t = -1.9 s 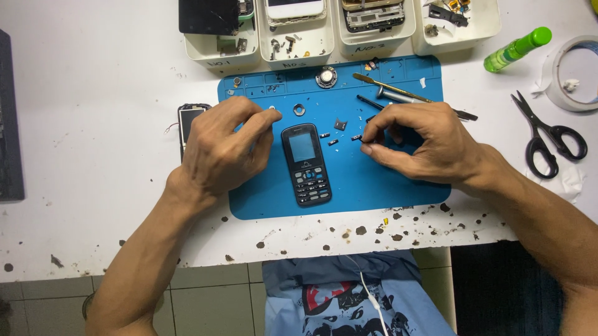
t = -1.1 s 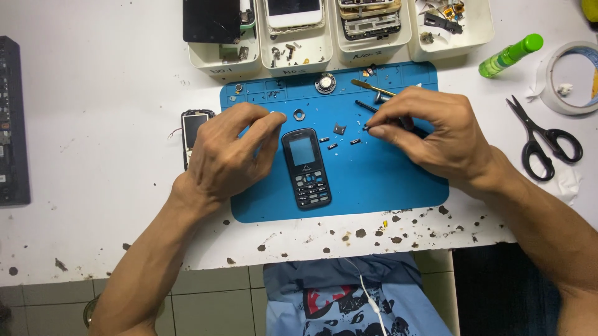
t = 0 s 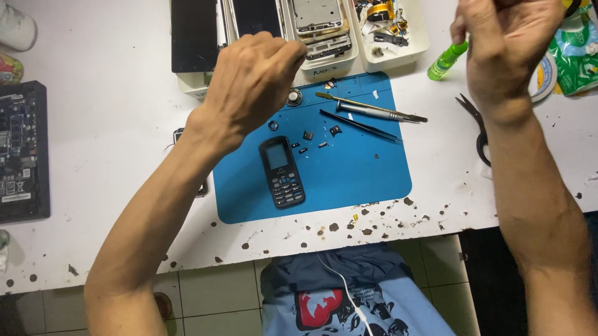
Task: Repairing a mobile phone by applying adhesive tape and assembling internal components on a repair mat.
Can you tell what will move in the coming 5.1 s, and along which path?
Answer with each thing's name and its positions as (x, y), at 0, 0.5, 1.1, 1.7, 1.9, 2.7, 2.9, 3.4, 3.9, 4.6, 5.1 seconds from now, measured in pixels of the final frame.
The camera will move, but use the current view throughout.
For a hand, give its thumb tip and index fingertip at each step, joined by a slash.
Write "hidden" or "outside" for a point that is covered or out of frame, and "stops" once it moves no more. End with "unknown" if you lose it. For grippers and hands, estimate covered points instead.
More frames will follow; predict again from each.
roll of white double-sided tape: (540, 77) (540, 77) (520, 73) (529, 65) (537, 62) (352, 160) (362, 170) (347, 171) stops
left hand: (296, 55)/(291, 62) (247, 20)/(225, 57) (221, 114)/(216, 120) (259, 128)/(253, 117) (306, 143)/(304, 118) (335, 132)/(352, 114) (337, 128)/(351, 117) (335, 137)/(348, 130) (329, 127)/(334, 123) (330, 128)/(336, 120) (331, 132)/(337, 123)
right hand: outside outside (517, 99)/(513, 93) (586, 47)/(597, 43) outside (360, 124)/(368, 111) (354, 119)/(358, 113) (355, 128)/(348, 118) (348, 133)/(346, 125) (345, 132)/(339, 123) (345, 129)/(338, 121)

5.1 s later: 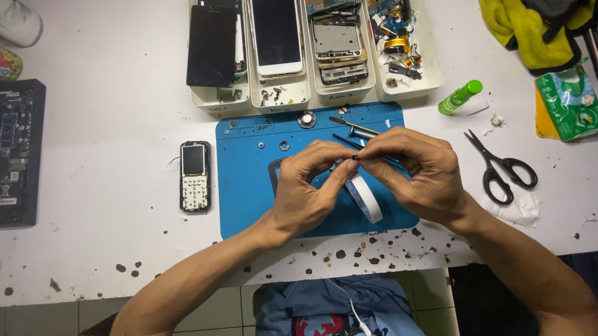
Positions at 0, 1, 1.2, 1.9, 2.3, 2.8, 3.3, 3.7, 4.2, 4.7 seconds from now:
roll of white double-sided tape: (362, 195) (363, 200) (363, 200) (370, 203) (370, 201) (373, 207) (365, 199) (367, 206) (369, 197) (345, 194)
tiny black oblong phone part: (355, 158) (359, 159) (359, 160) (358, 160) (356, 162) (357, 166) (357, 170) hidden hidden hidden
left hand: (353, 162)/(361, 154) (355, 165)/(366, 158) (356, 165)/(367, 158) (360, 171)/(362, 156) (358, 168)/(363, 162) (350, 171)/(370, 178) (356, 175)/(362, 157) (356, 176)/(364, 167) (348, 172)/(355, 167) (345, 172)/(352, 168)
right hand: (367, 160)/(362, 152) (365, 163)/(365, 155) (365, 165)/(366, 156) (367, 160)/(369, 156) (367, 160)/(363, 157) (373, 164)/(367, 166) (362, 170)/(354, 158) (371, 168)/(376, 141) (353, 222)/(368, 190) (338, 224)/(344, 187)

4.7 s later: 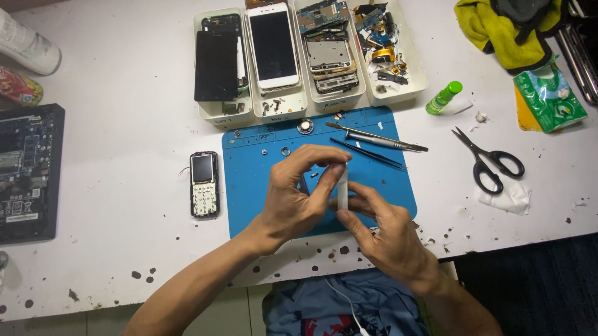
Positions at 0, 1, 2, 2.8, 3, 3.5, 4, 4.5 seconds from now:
black-handled scissors: (485, 158) (484, 158) (403, 183) (397, 185) (398, 185) (400, 184) (396, 182) (435, 182)
left hand: (341, 167)/(348, 163) (346, 169)/(350, 151) (352, 172)/(356, 154) (354, 175)/(361, 160) (354, 176)/(361, 159) (358, 180)/(363, 160) (357, 181)/(357, 155) (354, 170)/(354, 146)
right hand: (339, 218)/(342, 183) (491, 176)/(490, 140) (408, 215)/(379, 179) (405, 213)/(369, 178) (407, 215)/(372, 179) (409, 206)/(368, 178) (409, 201)/(369, 175) (451, 196)/(411, 164)

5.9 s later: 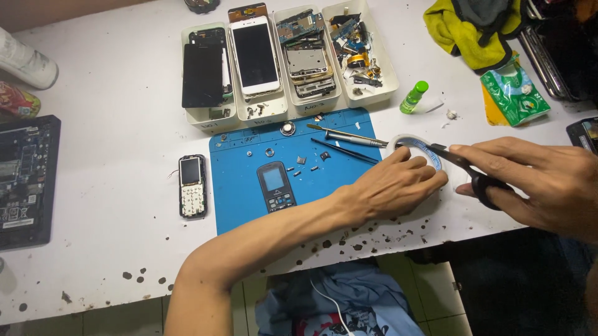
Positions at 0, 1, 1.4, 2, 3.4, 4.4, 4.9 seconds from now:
roll of white double-sided tape: (414, 159) (404, 151) stops
black-handled scissors: (467, 168) (362, 171) (354, 165) (412, 140) (427, 118) stops
tiny black oblong phone part: hidden hidden (324, 159) hidden (281, 166) (288, 176) (281, 177)
left hand: (431, 178)/(430, 182) (328, 169)/(331, 161) (322, 162)/(325, 157) (273, 155)/(278, 160) (276, 171)/(279, 164) (284, 180)/(288, 171) (278, 178)/(278, 172)
right hand: (461, 185)/(449, 149) (395, 165)/(355, 156) (374, 175)/(345, 148) (422, 161)/(409, 137) (294, 174)/(285, 161) (294, 178)/(288, 176) (289, 175)/(288, 185)

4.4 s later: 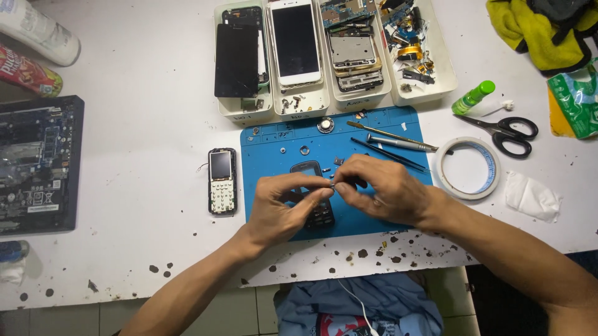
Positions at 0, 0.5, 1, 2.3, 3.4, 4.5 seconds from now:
left hand: (328, 189)/(334, 181) (323, 188)/(324, 182) (325, 191)/(316, 176) (324, 183)/(314, 159) (331, 185)/(317, 159) (333, 192)/(318, 166)

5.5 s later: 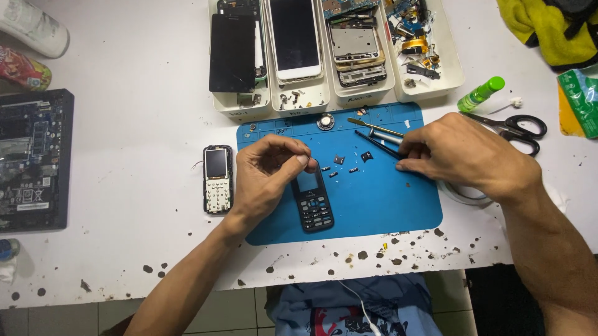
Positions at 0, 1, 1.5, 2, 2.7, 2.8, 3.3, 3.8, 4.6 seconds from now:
black tweezers: (390, 150) (375, 116) (376, 116) (384, 110) (383, 111) (382, 111) (391, 105) (388, 109) (409, 141)
small black square phone component: (366, 156) (359, 168) (359, 168) (364, 164) (362, 165) (362, 165) (363, 160) (364, 163) (342, 162)
left hand: (306, 159)/(304, 153) (307, 164)/(301, 157) (302, 151)/(310, 144) (295, 142)/(298, 131) (309, 153)/(311, 146) (308, 150)/(312, 144) (308, 151)/(307, 142) (314, 156)/(320, 153) (327, 168)/(331, 152)
right hand: (401, 172)/(401, 157) (362, 155)/(361, 127) (362, 153)/(360, 125) (369, 146)/(368, 119) (367, 148)/(366, 121) (367, 149)/(367, 121) (374, 140)/(375, 113) (372, 143)/(371, 116) (363, 161)/(374, 145)

